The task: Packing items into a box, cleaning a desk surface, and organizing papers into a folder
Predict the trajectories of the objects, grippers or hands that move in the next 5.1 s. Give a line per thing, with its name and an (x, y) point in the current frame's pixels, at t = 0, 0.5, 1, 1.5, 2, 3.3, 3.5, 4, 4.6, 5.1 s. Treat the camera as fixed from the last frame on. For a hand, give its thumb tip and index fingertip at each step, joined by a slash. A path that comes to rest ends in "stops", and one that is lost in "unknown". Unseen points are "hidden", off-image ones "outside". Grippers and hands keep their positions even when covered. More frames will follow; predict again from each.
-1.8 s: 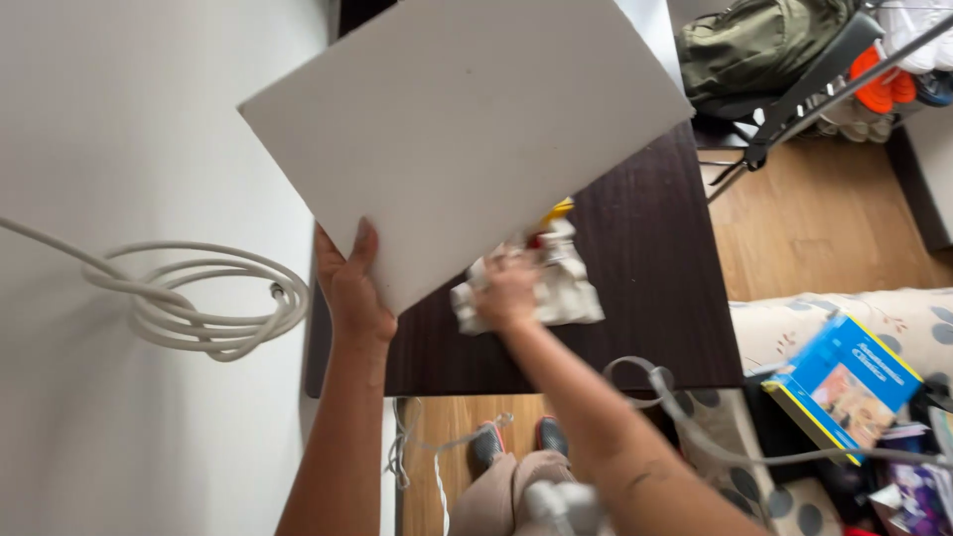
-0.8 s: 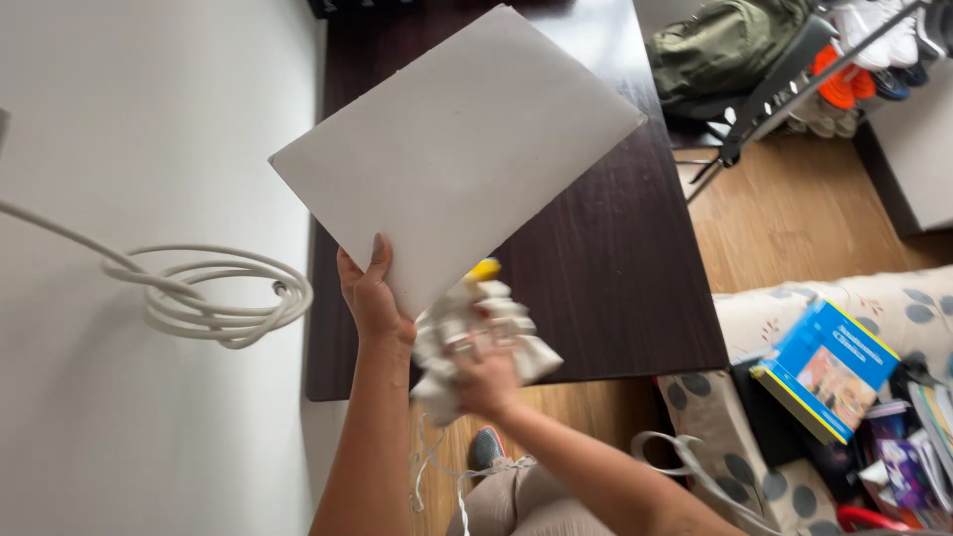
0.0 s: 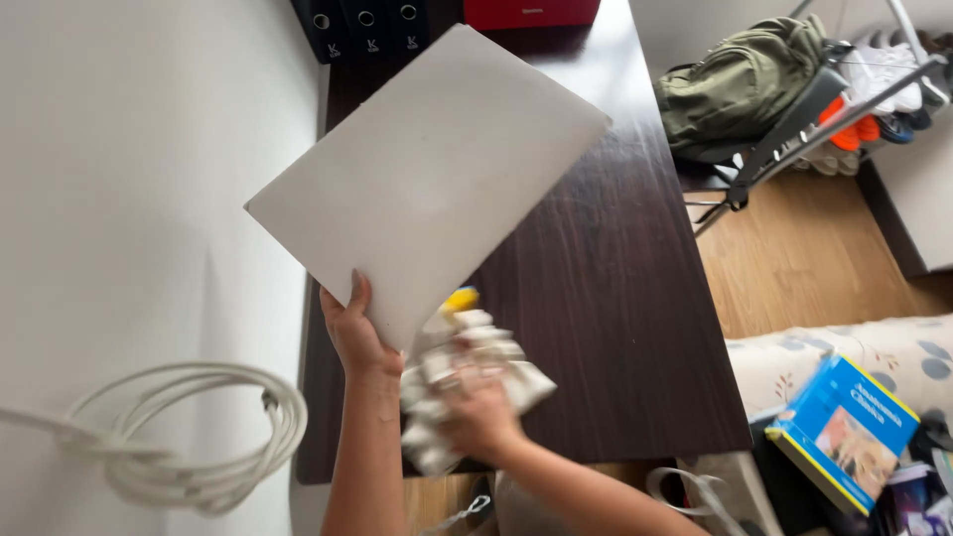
white cardboard folder: (426, 179) (440, 195) (479, 200) (511, 255) (540, 281) (546, 283) (526, 282) (603, 242) (568, 276) (546, 286)
white cloth with colored stripes: (469, 380) (473, 73) (641, 121) (620, 242) (452, 262) (512, 326) (639, 326) (669, 291) (706, 315) (613, 274)
left hand: (360, 272)/(339, 257) (383, 251)/(366, 244) (428, 212)/(406, 217) (462, 272)/(424, 261) (458, 317)/(435, 300) (440, 297)/(434, 291) (468, 298)/(446, 312) (503, 281)/(494, 256) (459, 299)/(462, 279) (478, 305)/(459, 288)
right hand: (447, 420)/(439, 386) (471, 69)/(482, 90) (624, 139)/(626, 112) (597, 255)/(601, 228) (424, 274)/(416, 255) (467, 351)/(464, 314) (581, 311)/(596, 284) (745, 232)/(722, 225) (717, 282)/(725, 259) (596, 287)/(620, 245)

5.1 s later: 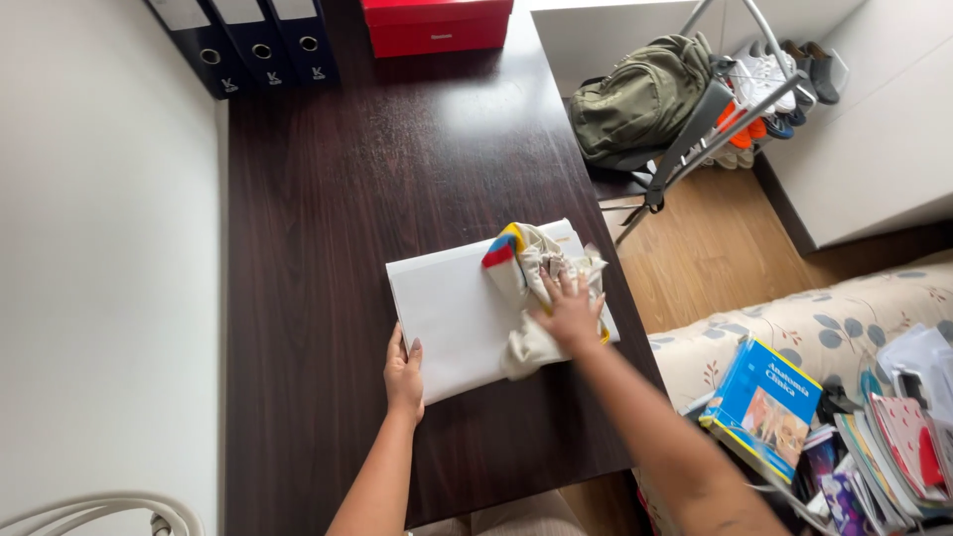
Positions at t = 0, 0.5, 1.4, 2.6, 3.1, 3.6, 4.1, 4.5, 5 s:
white cardboard folder: (484, 313) (488, 324) (485, 217) (450, 332) (462, 308) (464, 324) (468, 322) (461, 327) (459, 311)
white cloth with colored stripes: (548, 292) (573, 282) (629, 318) (546, 155) (447, 109) stops
left hand: (417, 341)/(397, 324) (420, 350)/(397, 333) (402, 240)/(387, 244) (442, 415)/(415, 425) (498, 445)/(500, 427) (386, 356)/(364, 350) (376, 345)/(389, 353) (434, 450)/(427, 440) (508, 383)/(507, 376)
right hand: (533, 309)/(550, 265) (547, 298)/(565, 279) (601, 318)/(617, 299) (552, 219)/(588, 166) (461, 407)/(454, 365) (560, 369)/(550, 337) (555, 324)/(530, 296) (532, 299)/(512, 294) (541, 278)/(522, 284)

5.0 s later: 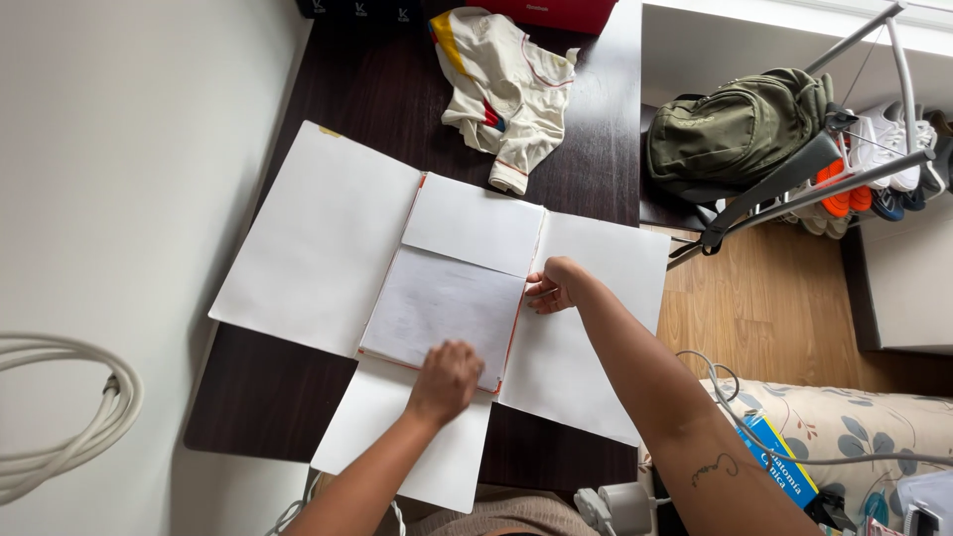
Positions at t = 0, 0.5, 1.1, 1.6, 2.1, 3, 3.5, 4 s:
stack of paper documents: (447, 310) (448, 289) (460, 257) (435, 290) (389, 322) (425, 320) (440, 308) (455, 297)
left hand: (475, 373)/(477, 365) (484, 339)/(485, 272) (482, 334)/(462, 271) (414, 324)/(382, 297) (415, 329)/(410, 314) (414, 283)/(404, 261) unknown
right hand: (547, 283)/(526, 283) (537, 266)/(512, 261) (500, 230)/(508, 201) (470, 312)/(462, 280) (412, 315)/(430, 302) (421, 286)/(452, 277) unknown

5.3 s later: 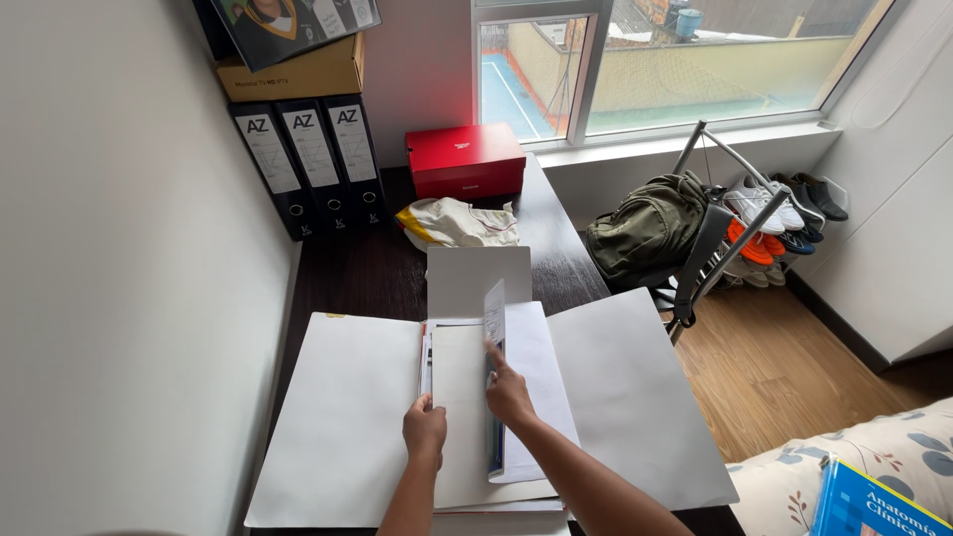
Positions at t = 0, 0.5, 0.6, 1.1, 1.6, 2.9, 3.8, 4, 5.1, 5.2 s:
left hand: (436, 412)/(427, 396) (457, 405)/(470, 384) (461, 399)/(456, 387) (447, 403)/(455, 389) (426, 410)/(422, 400) (444, 421)/(443, 402) (455, 401)/(469, 395) (438, 423)/(431, 410) (442, 433)/(444, 418) (441, 433)/(438, 416)
right hand: (500, 383)/(487, 347) (475, 378)/(468, 374) (481, 376)/(473, 359) (481, 385)/(478, 343) (462, 379)/(474, 361) (476, 383)/(477, 355) (472, 386)/(470, 365) (475, 385)/(467, 362) (478, 410)/(478, 366) (487, 418)/(477, 366)

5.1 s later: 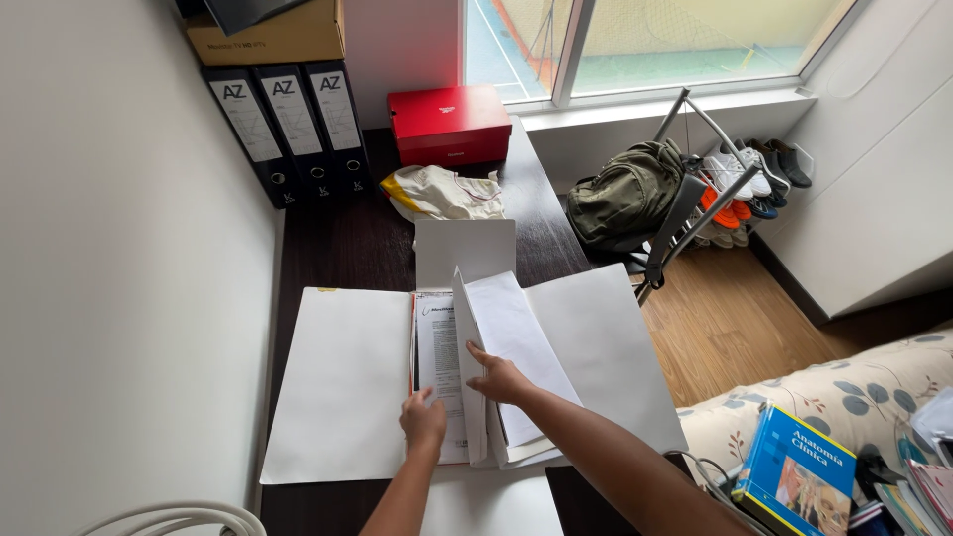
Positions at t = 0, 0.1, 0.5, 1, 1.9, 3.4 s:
left hand: (437, 401)/(437, 386) (436, 401)/(432, 384) (447, 399)/(423, 385) (439, 397)/(422, 388) (450, 383)/(450, 374) (453, 377)/(425, 370)
right hand: (469, 381)/(468, 340) (478, 388)/(468, 340) (487, 390)/(474, 340) (485, 387)/(466, 344) (465, 390)/(459, 350) (457, 379)/(460, 346)

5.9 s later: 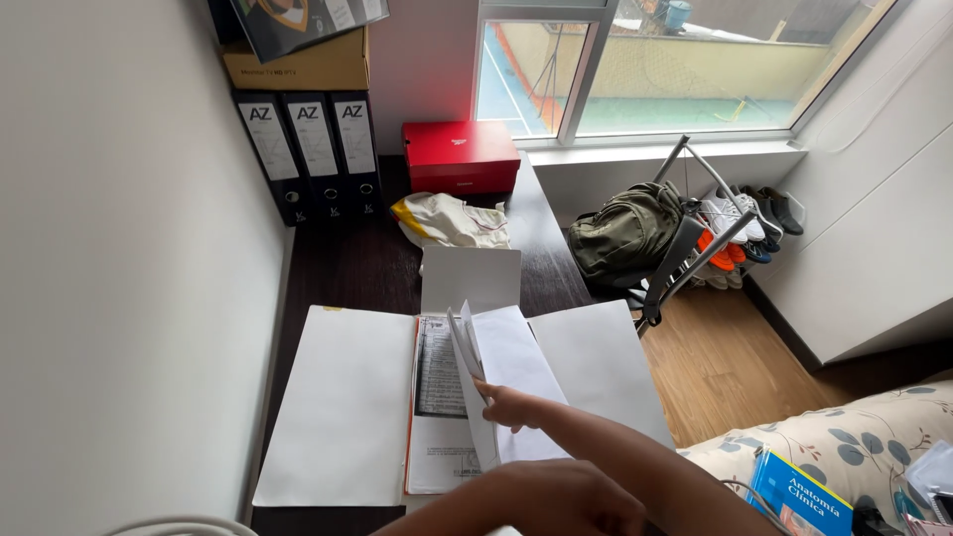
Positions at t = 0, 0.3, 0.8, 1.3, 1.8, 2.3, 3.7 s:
left hand: (617, 535)/outside (435, 435)/(425, 416) (431, 427)/(410, 410) (431, 416)/(410, 393) (472, 425)/(468, 410) (483, 426)/(470, 414) (480, 420)/(458, 390)
right hand: (489, 415)/(470, 376) (488, 400)/(473, 367) (468, 405)/(475, 375) (472, 389)/(473, 382) (456, 386)/(464, 390) (459, 393)/(471, 386) (463, 397)/(477, 370)

